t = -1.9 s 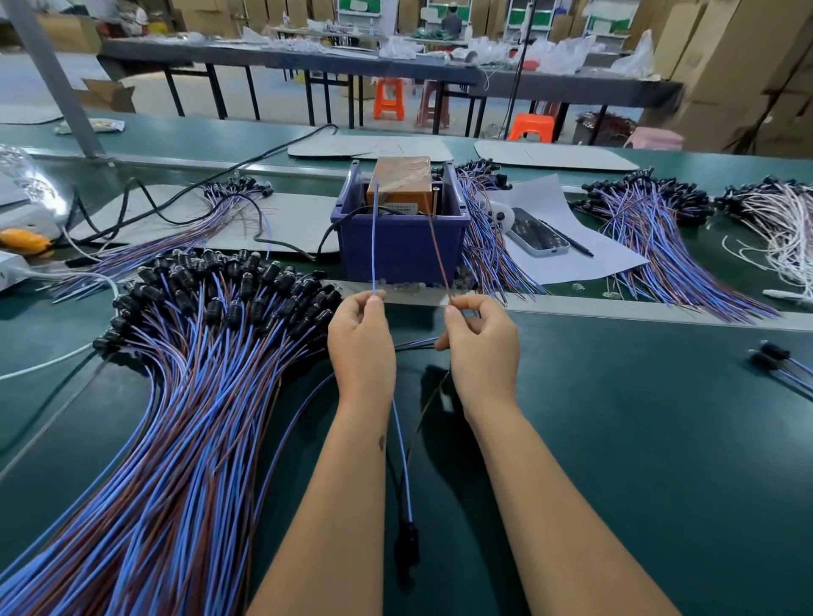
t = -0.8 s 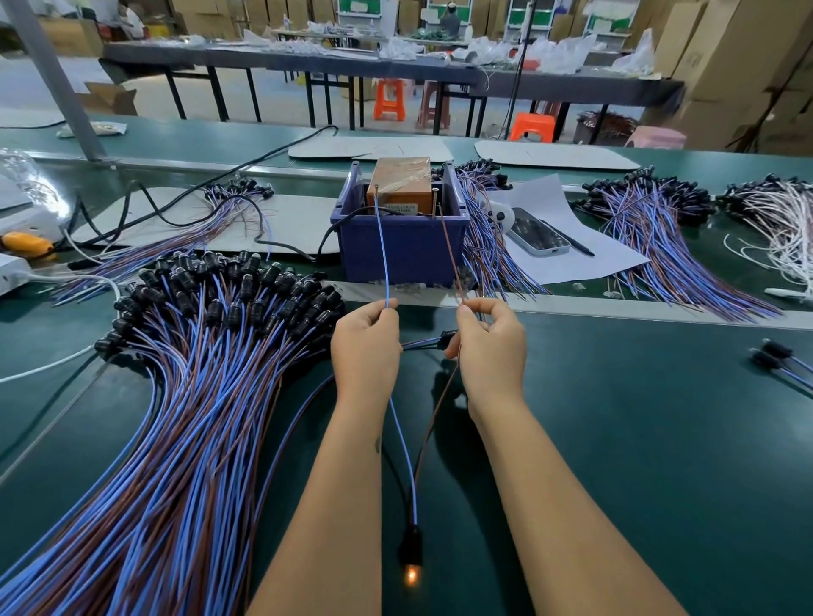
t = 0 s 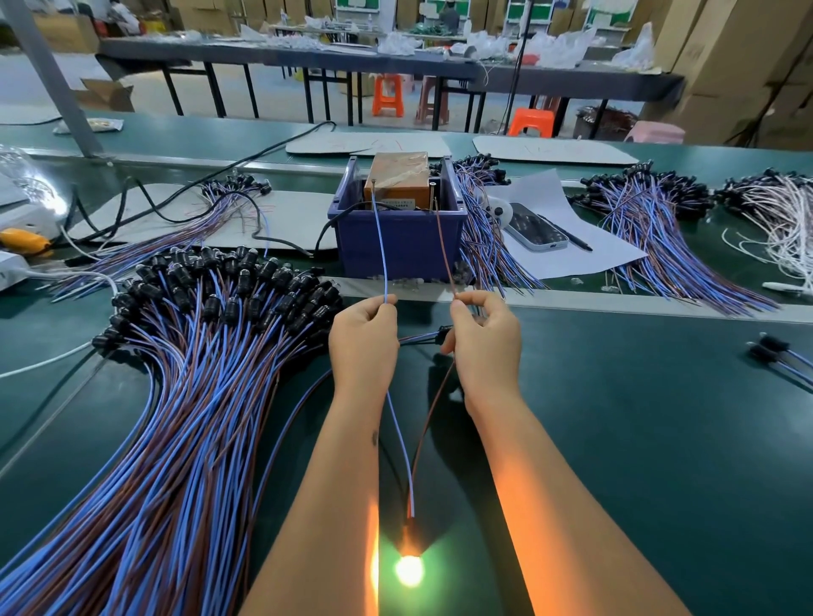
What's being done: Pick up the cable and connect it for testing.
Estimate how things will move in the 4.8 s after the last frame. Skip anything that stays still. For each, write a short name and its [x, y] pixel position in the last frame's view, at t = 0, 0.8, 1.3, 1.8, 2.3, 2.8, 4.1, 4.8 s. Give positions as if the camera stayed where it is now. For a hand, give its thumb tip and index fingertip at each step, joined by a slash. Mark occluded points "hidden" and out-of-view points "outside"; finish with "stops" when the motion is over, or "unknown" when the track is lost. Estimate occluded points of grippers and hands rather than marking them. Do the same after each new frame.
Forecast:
blue and brown cable with black bulb socket: [393, 409] [420, 366] [431, 278] [640, 369] outside outside hidden hidden
bundle of blue and brown cables: [483, 224] [483, 224] [483, 224] [483, 224] [483, 224] [483, 224] [472, 205] [507, 219]
left hand: [384, 311]/[402, 292] [385, 289]/[393, 297] [379, 283]/[380, 286] [591, 425]/[609, 431] outside outside [472, 316]/[495, 304] [482, 319]/[503, 309]
right hand: [458, 300]/[455, 299] [408, 323]/[410, 268] [494, 278]/[470, 267] [651, 307]/[633, 309] outside [783, 393]/[795, 380] [467, 269]/[462, 227] [608, 272]/[622, 239]

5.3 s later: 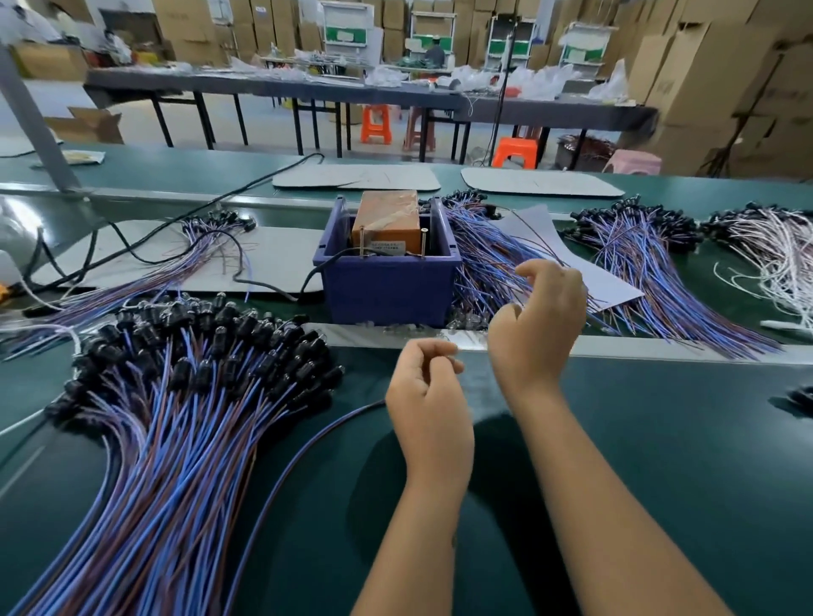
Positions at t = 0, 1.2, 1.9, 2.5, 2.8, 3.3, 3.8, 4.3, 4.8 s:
blue and brown cable with black bulb socket: [287, 467] [399, 430] [395, 421] [419, 440] [418, 439] [419, 450] [446, 453] [473, 460] [453, 469]
left hand: [436, 369]/[458, 357] [384, 349]/[416, 356] [376, 357]/[396, 362] [348, 366]/[376, 365] [348, 364]/[369, 382] [359, 378]/[378, 388] [350, 369]/[371, 396] [351, 364]/[367, 354] [360, 368]/[373, 357]
right hand: [523, 319]/[521, 276] [403, 462]/[395, 472] [396, 374]/[383, 392] [436, 358]/[421, 365] [434, 361]/[419, 369] [423, 377]/[411, 387] [463, 386]/[451, 391] [487, 371]/[474, 367] [453, 376]/[442, 382]

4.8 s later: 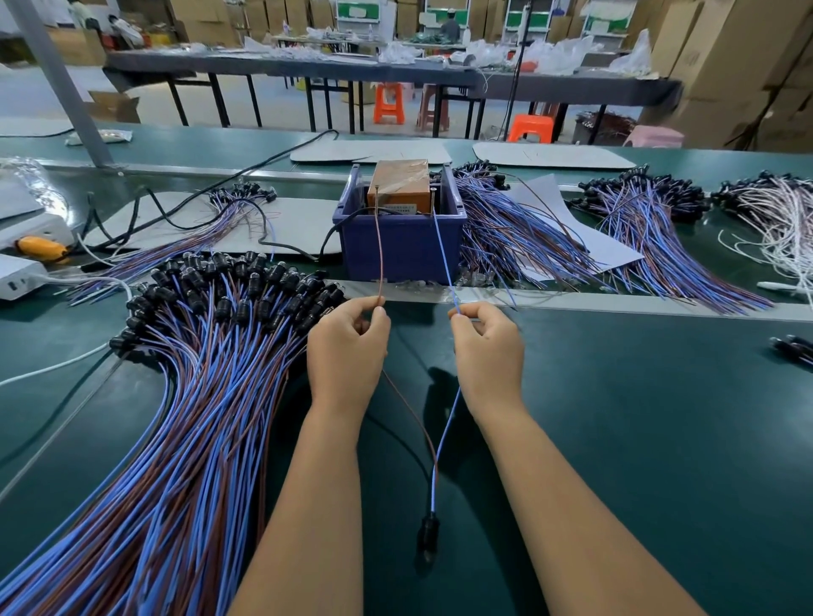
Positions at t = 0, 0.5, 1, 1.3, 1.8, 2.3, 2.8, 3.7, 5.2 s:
blue and brown cable with black bulb socket: [456, 396] [454, 397] [450, 393] [446, 394] [445, 395] [444, 392] [445, 390] [457, 366] [461, 373]
left hand: [376, 308]/[388, 299] [370, 306]/[383, 296] [356, 303]/[368, 292] [353, 302]/[365, 291] [351, 302]/[361, 292] [349, 302]/[360, 293] [349, 302]/[363, 294] [374, 263]/[374, 252] [378, 273]/[385, 287]
right hand: [457, 317]/[448, 321] [454, 322]/[444, 325] [454, 321]/[443, 324] [447, 319]/[437, 325] [444, 322]/[433, 325] [443, 317]/[431, 318] [449, 316]/[436, 311] [464, 272]/[457, 261] [454, 266]/[448, 247]

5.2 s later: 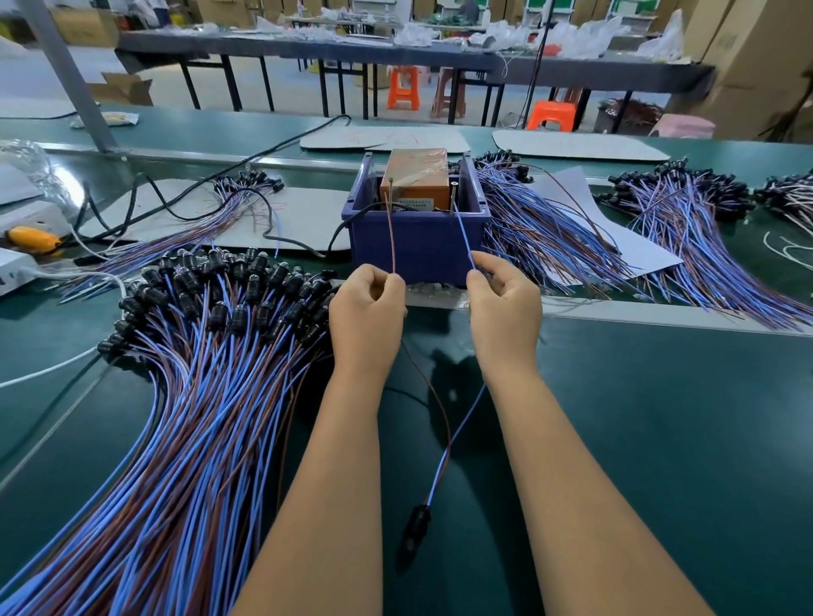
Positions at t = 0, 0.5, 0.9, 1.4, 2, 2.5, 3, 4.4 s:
left hand: [391, 277]/[398, 293] [391, 287]/[389, 307] [382, 282]/[379, 300] [377, 280]/[377, 298] [376, 279]/[377, 297] [373, 278]/[372, 298] [353, 275]/[355, 295] [365, 275]/[375, 286]
right hand: [475, 271]/[469, 249] [481, 273]/[473, 253] [479, 274]/[471, 252] [471, 273]/[465, 250] [464, 278]/[452, 254] [458, 276]/[446, 253] [466, 275]/[453, 253] [463, 277]/[453, 255]

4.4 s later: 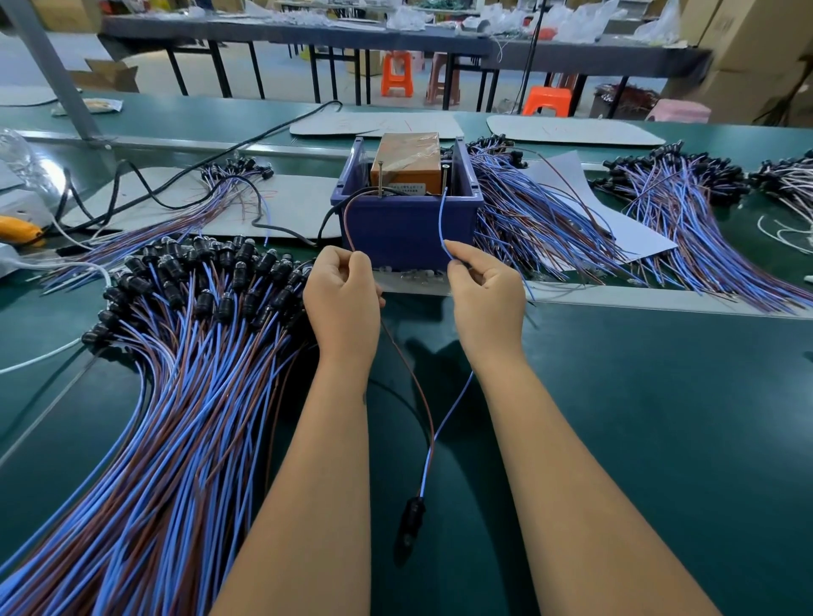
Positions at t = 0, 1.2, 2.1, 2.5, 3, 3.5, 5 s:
blue and brown cable with black bulb socket: [469, 380] [477, 369] [496, 361] [478, 375] [472, 372] stops
left hand: [355, 261]/[365, 272] [422, 271]/[445, 278] [384, 255]/[405, 267] [353, 248]/[374, 253] [356, 250]/[377, 255] [363, 252]/[385, 256] [368, 257]/[389, 258]
right hand: [455, 263]/[445, 240] [483, 244]/[479, 250] [527, 245]/[503, 246] [467, 255]/[454, 245] [453, 253]/[441, 240] stops

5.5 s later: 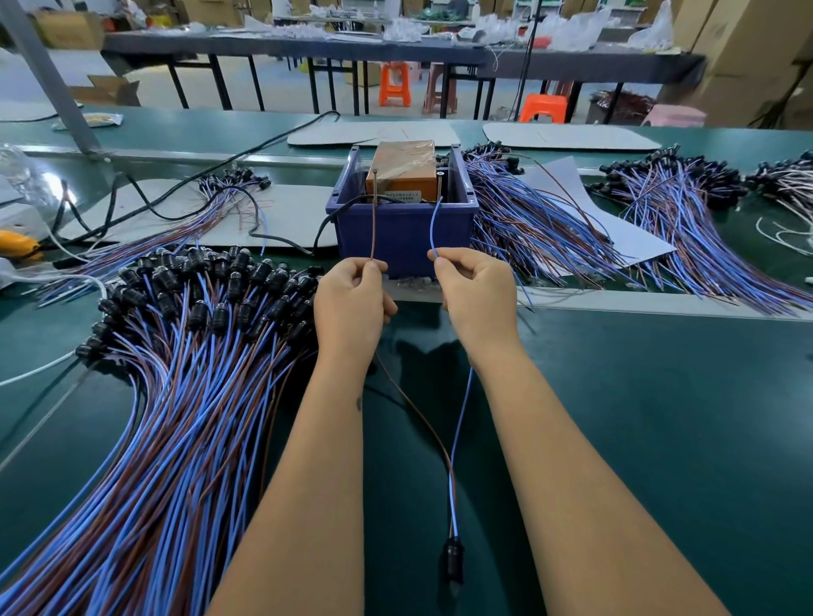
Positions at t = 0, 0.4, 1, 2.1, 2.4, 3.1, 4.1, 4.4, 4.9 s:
blue and brown cable with black bulb socket: [469, 378] [470, 377] [470, 377] [471, 372] [473, 370] [480, 363] [498, 361] [494, 382] [492, 380]
right hand: [439, 257]/[427, 249] [445, 258]/[433, 248] [444, 260]/[432, 250] [474, 254]/[457, 247] [481, 252]/[463, 245] [494, 245]/[476, 239] [465, 228]/[453, 240] [467, 214]/[460, 207] [458, 211]/[450, 196]

